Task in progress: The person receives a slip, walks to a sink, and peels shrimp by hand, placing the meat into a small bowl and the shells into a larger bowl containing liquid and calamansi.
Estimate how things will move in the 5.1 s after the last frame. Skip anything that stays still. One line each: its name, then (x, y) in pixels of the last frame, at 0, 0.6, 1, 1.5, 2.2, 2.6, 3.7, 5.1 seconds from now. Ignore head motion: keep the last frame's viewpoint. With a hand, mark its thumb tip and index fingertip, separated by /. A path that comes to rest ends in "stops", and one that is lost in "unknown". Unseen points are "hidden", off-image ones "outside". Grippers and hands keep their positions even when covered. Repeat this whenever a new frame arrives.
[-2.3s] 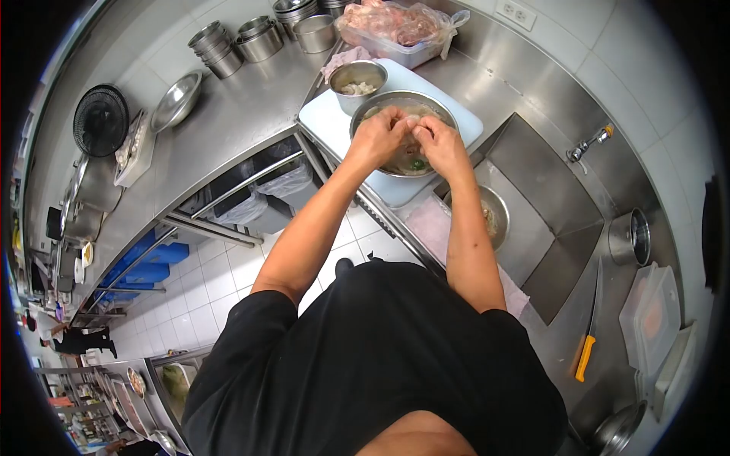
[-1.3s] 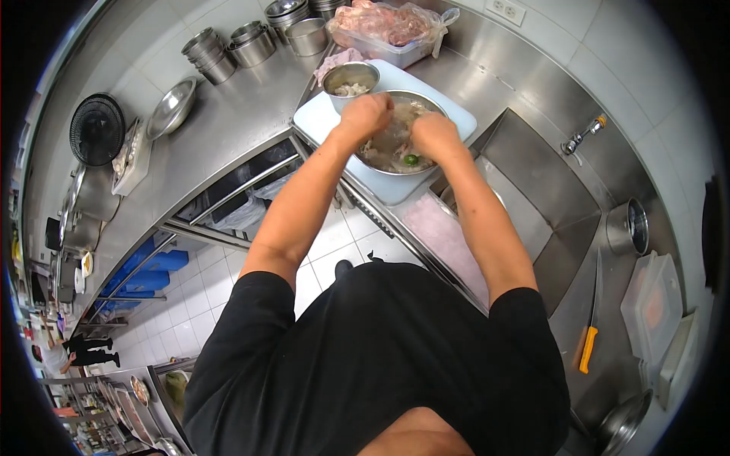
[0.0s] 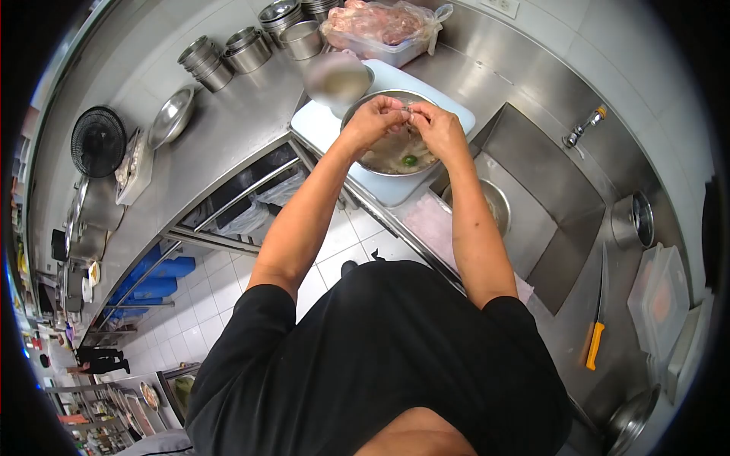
raw shrimp: (407, 112) (409, 120) (410, 126) (411, 125) (412, 120) (405, 125) hidden hidden
left hand: (406, 113)/(404, 110) (390, 142)/(393, 135) (409, 128)/(409, 124) (404, 123)/(403, 120) (414, 121)/(410, 117) (400, 112)/(405, 117) (398, 114)/(403, 105) (400, 111)/(400, 115)
right hand: (412, 116)/(411, 108) (496, 168)/(498, 158) (418, 126)/(416, 116) (421, 124)/(415, 119) (414, 123)/(415, 124) (406, 133)/(412, 134) (475, 142)/(478, 128) (429, 130)/(430, 123)

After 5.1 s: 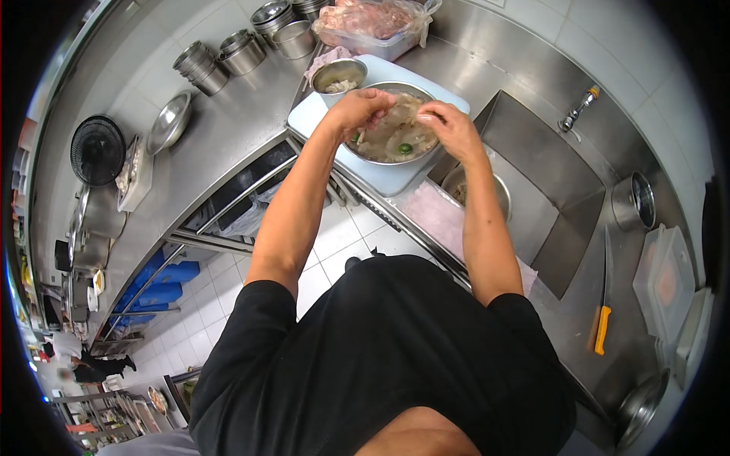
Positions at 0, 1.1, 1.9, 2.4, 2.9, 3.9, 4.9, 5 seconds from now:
raw shrimp: (397, 104) (401, 119) (395, 113) (411, 104) hidden hidden hidden hidden
raw shrimp: hidden hidden hidden hidden hidden (404, 102) (379, 125) (377, 127)
left hand: (393, 100)/(394, 105) (392, 116)/(395, 114) (391, 106)/(388, 110) (413, 94)/(412, 101) (365, 84)/(358, 77) (401, 99)/(402, 98) (384, 127)/(381, 128) (378, 119)/(375, 121)
right hand: (423, 117)/(423, 111) (408, 119)/(397, 112) (402, 121)/(404, 121) (409, 113)/(408, 120) (484, 145)/(485, 137) (409, 110)/(410, 101) (417, 134)/(417, 131) (405, 131)/(403, 130)

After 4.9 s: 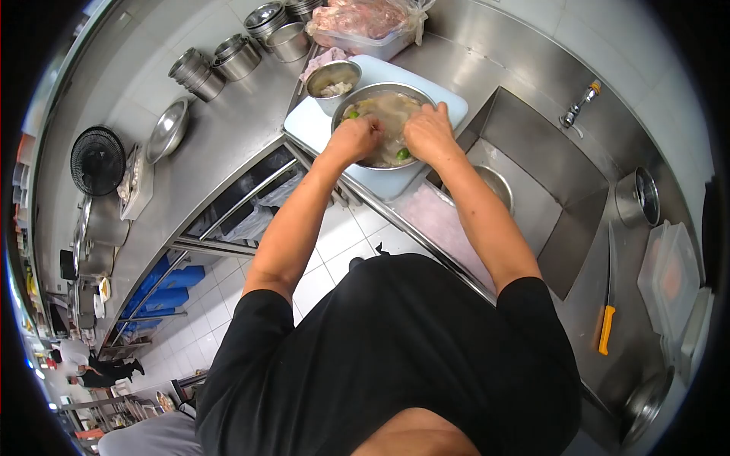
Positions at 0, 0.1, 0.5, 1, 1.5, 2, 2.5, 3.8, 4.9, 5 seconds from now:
raw shrimp: (375, 128) (372, 130) (385, 115) (395, 99) (403, 98) (399, 100) (339, 82) hidden hidden hidden
raw shrimp: hidden hidden hidden hidden hidden hidden hidden (399, 106) (393, 124) (390, 123)
left hand: (380, 130)/(377, 132) (373, 123)/(371, 124) (386, 113)/(382, 115) (380, 99)/(388, 93) (397, 97)/(393, 95) (400, 90)/(397, 98) (335, 80)/(332, 75) (399, 108)/(392, 106) (390, 132)/(393, 125) (390, 132)/(391, 126)
right hand: (413, 136)/(413, 133) (401, 134)/(399, 133) (393, 116)/(385, 112) (404, 103)/(396, 99) (405, 103)/(406, 102) (397, 106)/(401, 111) (480, 143)/(478, 135) (406, 113)/(408, 105) (485, 152)/(489, 142) (457, 131)/(459, 119)

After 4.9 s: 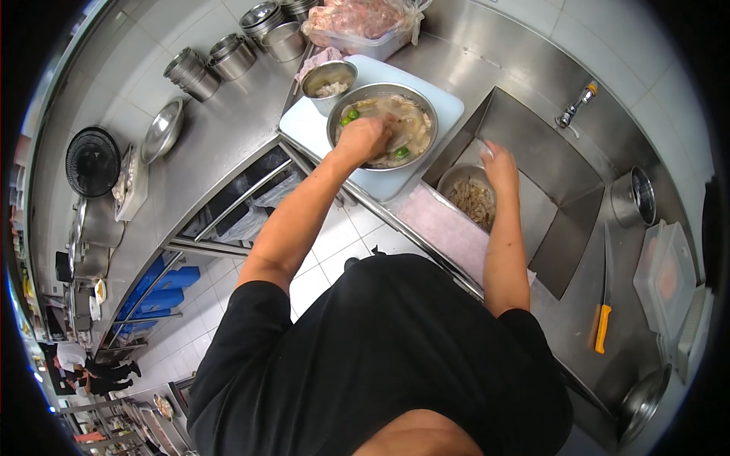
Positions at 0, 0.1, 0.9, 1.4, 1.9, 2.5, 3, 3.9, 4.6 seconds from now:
raw shrimp: (389, 124) (386, 123) (395, 114) (395, 105) (390, 119) (386, 104) (346, 75) hidden hidden
left hand: (386, 133)/(389, 126) (387, 132)/(387, 126) (392, 115)/(392, 114) (380, 106)/(384, 100) (392, 135)/(393, 110) (379, 93)/(387, 99) (344, 66)/(345, 72) (391, 119)/(383, 115) (383, 134)/(382, 129)
right hand: (481, 153)/(486, 142) (454, 132)/(455, 119) (404, 116)/(396, 112) (407, 106)/(393, 101) (401, 126)/(400, 117) (388, 117)/(390, 120) (448, 113)/(448, 117) (395, 122)/(392, 119) (456, 143)/(456, 130)

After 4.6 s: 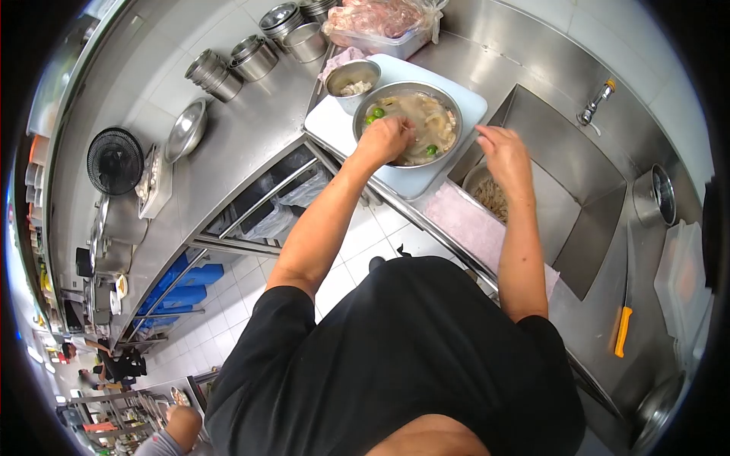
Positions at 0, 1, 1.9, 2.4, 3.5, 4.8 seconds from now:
raw shrimp: (407, 127) (402, 117) (399, 117) (347, 61) (368, 67) hidden
left hand: (409, 132)/(408, 127) (387, 117)/(393, 115) (394, 107)/(397, 113) (345, 65)/(345, 61) (365, 65)/(368, 61) (403, 93)/(407, 90)
right hand: (480, 141)/(480, 128) (410, 121)/(403, 116) (399, 125)/(406, 130) (491, 140)/(494, 136) (469, 96)/(469, 90) (407, 100)/(411, 92)

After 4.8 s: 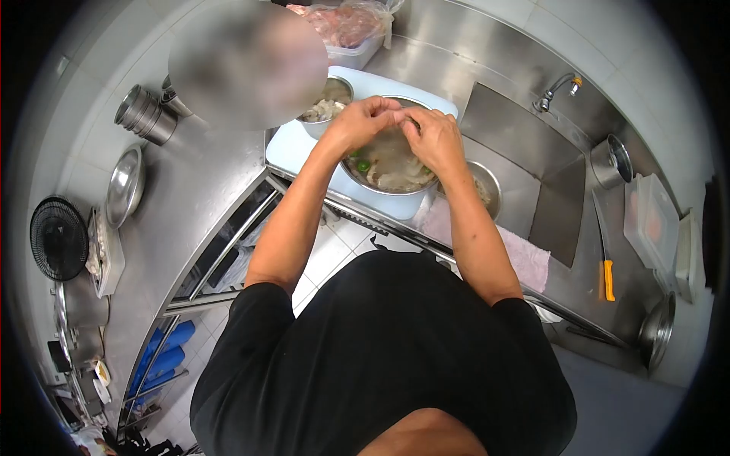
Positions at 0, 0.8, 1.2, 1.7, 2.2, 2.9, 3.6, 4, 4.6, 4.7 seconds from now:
raw shrimp: (403, 113) (398, 128) (396, 135) (396, 125) (402, 125) (389, 110) hidden hidden hidden hidden
left hand: (400, 114)/(397, 109) (385, 149)/(386, 143) (387, 136)/(387, 136) (383, 122)/(387, 119) (399, 134)/(396, 123) (386, 100)/(391, 105) (380, 123)/(378, 118) (406, 126)/(409, 112) (413, 112)/(412, 120) (401, 102)/(402, 109)
right hand: (404, 122)/(406, 112) (481, 151)/(481, 141) (409, 137)/(404, 129) (408, 125)/(399, 120) (412, 129)/(414, 125) (420, 136)/(420, 136) (479, 145)/(482, 136) (411, 129)/(411, 112) (417, 140)/(417, 130) (433, 138)/(431, 130)

